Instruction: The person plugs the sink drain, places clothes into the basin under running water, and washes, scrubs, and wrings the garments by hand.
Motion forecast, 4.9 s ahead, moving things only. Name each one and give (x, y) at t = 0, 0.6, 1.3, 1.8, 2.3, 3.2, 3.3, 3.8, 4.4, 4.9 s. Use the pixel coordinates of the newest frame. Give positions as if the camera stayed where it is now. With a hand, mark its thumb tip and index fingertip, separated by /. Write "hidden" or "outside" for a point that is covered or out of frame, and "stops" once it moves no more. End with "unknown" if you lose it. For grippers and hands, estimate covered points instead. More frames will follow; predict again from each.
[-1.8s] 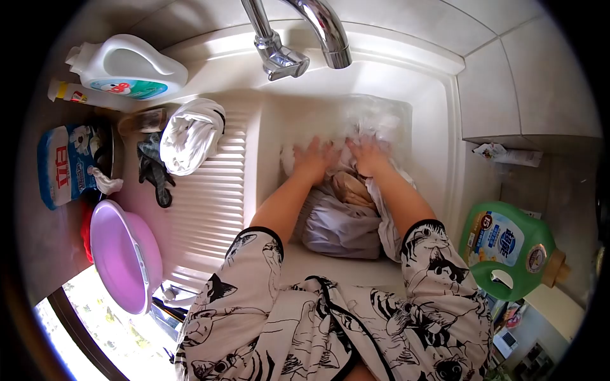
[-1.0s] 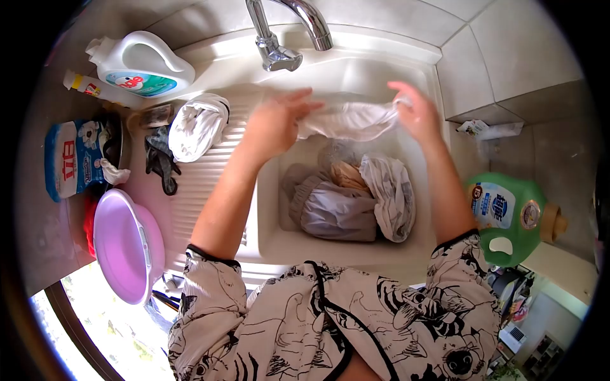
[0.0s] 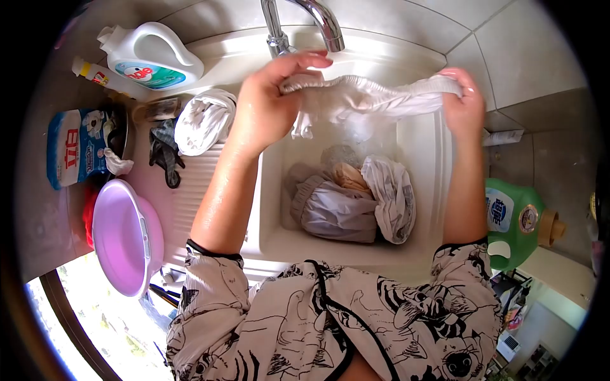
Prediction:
plain white garment: (367, 98) (339, 128) (338, 146) (354, 135) (343, 153) (340, 162) (351, 157) (200, 172) stops
white printed T-shirt: (392, 198) (392, 198) (392, 198) (392, 198) (392, 198) (392, 198) (392, 198) (392, 198) (388, 203) (407, 156)
left hand: (306, 92)/(322, 62) (311, 161)/(327, 147) (337, 137)/(340, 117) (289, 147)/(299, 147) (310, 131)/(319, 128) (365, 206)/(366, 196) (358, 200)/(364, 186) (197, 137)/(178, 112) (286, 188)/(289, 164) (328, 213)/(327, 201)
right hand: (442, 82)/(439, 68) (362, 141)/(358, 132) (338, 162)/(356, 132) (367, 117)/(363, 109) (363, 134)/(356, 122) (343, 157)/(329, 164) (341, 147)/(328, 147) (369, 164)/(371, 152) (374, 215)/(378, 173) (428, 148)/(423, 120)

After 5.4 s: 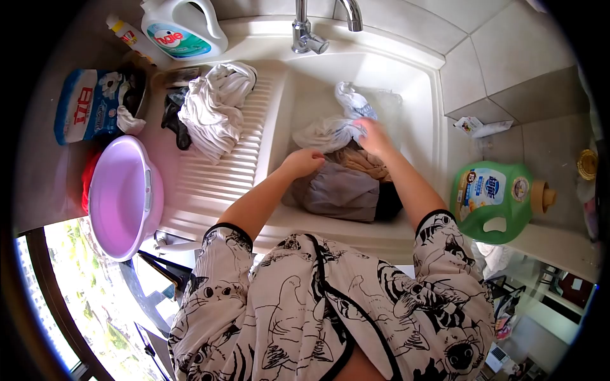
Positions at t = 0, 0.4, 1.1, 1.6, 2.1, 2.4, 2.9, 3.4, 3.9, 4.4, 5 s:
white printed T-shirt: (338, 126) (341, 126) (350, 117) (364, 156) (382, 80) (371, 118) (382, 74) (362, 105) (355, 97) (380, 42) (366, 81)
left hand: (324, 159)/(322, 155) (315, 144)/(310, 130) (326, 109)/(328, 110) (343, 140)/(349, 133) (293, 24)/(281, 4) (288, 61)/(290, 43) (293, 15)/outside (323, 116)/(337, 110) (328, 131)/(335, 122) (311, 65)/(331, 63) (313, 100)/(334, 83)
right hand: (360, 135)/(352, 124) (361, 142)/(360, 130) (368, 146)/(366, 122) (358, 117)/(353, 103) (480, 31)/(476, 32) (412, 88)/(422, 76) (474, 65)/(477, 55) (371, 120)/(366, 105) (354, 127)/(346, 115) (423, 80)/(421, 75) (390, 107)/(384, 95)

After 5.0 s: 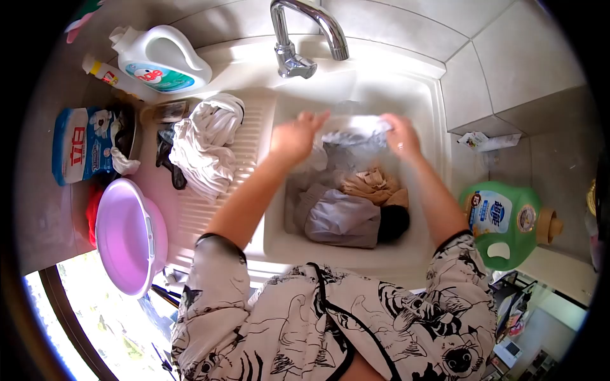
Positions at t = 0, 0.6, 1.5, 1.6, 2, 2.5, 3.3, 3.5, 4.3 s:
white printed T-shirt: (351, 135) (338, 132) (375, 121) (356, 134) (341, 133) (344, 140) (394, 109) (364, 137) (354, 146)
left hand: (304, 133)/(325, 110) (319, 152)/(327, 143) (291, 98)/(322, 76) (308, 119)/(323, 110) (319, 161)/(334, 145) (326, 116)/(336, 110) (345, 129)/(334, 115) (324, 125)/(308, 109) (311, 139)/(343, 138)
right hand: (388, 129)/(381, 116) (351, 149)/(346, 136) (436, 98)/(436, 82) (396, 120)/(394, 107) (355, 151)/(346, 136) (355, 130)/(354, 123) (453, 86)/(436, 74) (409, 128)/(400, 128) (358, 150)/(360, 131)

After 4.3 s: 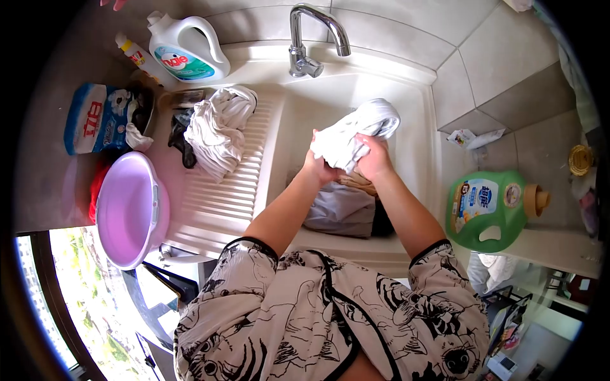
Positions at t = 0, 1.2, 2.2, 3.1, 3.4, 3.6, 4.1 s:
white printed T-shirt: (353, 133) (350, 141) (355, 142) (360, 148) (356, 141) (359, 129) (242, 77)
left hand: (315, 128)/(343, 130) (358, 140)/(369, 146) (332, 133)/(355, 136) (382, 191)/(389, 185) (381, 185)/(385, 179) (373, 136)/(372, 132) (232, 67)/(213, 63)
right hand: (357, 133)/(358, 118) (353, 120)/(342, 94) (354, 130)/(373, 113) (373, 128)/(351, 130) (366, 126)/(348, 131) (372, 99)/(349, 103) (362, 174)/(367, 158)

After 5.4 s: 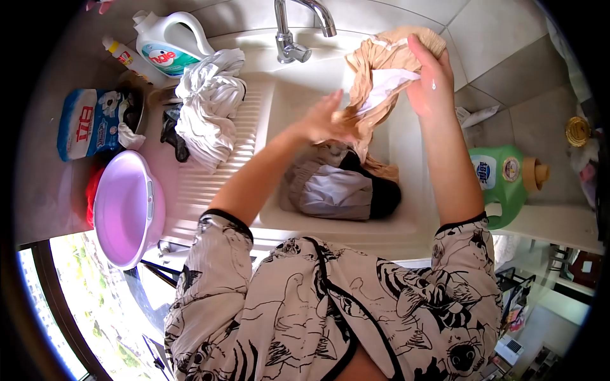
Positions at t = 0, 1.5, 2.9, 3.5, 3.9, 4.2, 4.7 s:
beige garment: (381, 81) (377, 98) (336, 121) (347, 112) (340, 102) (343, 110) (337, 119)
left hand: (352, 140)/(339, 91) (385, 70)/(373, 53) (325, 143)/(326, 125) (339, 120)/(347, 115) (379, 131)/(382, 130) (340, 97)/(341, 92) (325, 143)/(333, 130)
right hand: (412, 36)/(417, 31) (351, 121)/(392, 96) (349, 118)/(352, 107) (361, 100)/(348, 112) (368, 107)/(348, 103) (355, 106)/(351, 102) (348, 114)/(354, 99)

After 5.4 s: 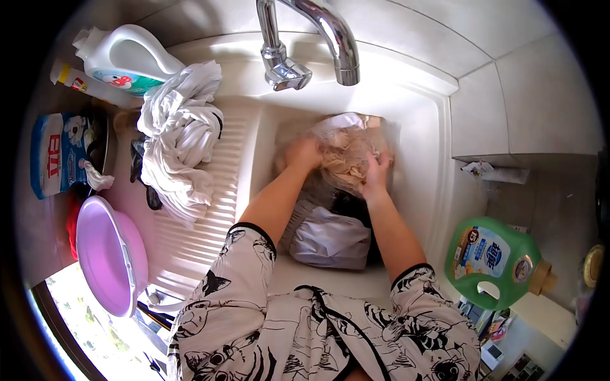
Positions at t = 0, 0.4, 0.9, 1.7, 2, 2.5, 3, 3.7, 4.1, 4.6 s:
beige garment: (345, 154) (361, 156) (361, 159) (336, 151) (340, 149) (337, 167) (354, 181) (352, 201) (343, 204) (329, 203)
left hand: (317, 151)/(323, 140) (380, 204)/(382, 197) (373, 145)/(377, 139) (318, 171)/(325, 154) (306, 158)/(317, 142) (377, 199)/(403, 162) (303, 167)/(356, 156) (305, 157)/(346, 160) (318, 160)/(341, 160) (284, 154)/(312, 146)
right hand: (369, 148)/(384, 144) (390, 146)/(369, 137) (373, 142)/(366, 133) (343, 146)/(347, 124) (344, 155)/(353, 129) (349, 167)/(374, 115) (359, 173)/(368, 155) (389, 177)/(367, 170) (363, 185)/(349, 174) (344, 235)/(372, 187)

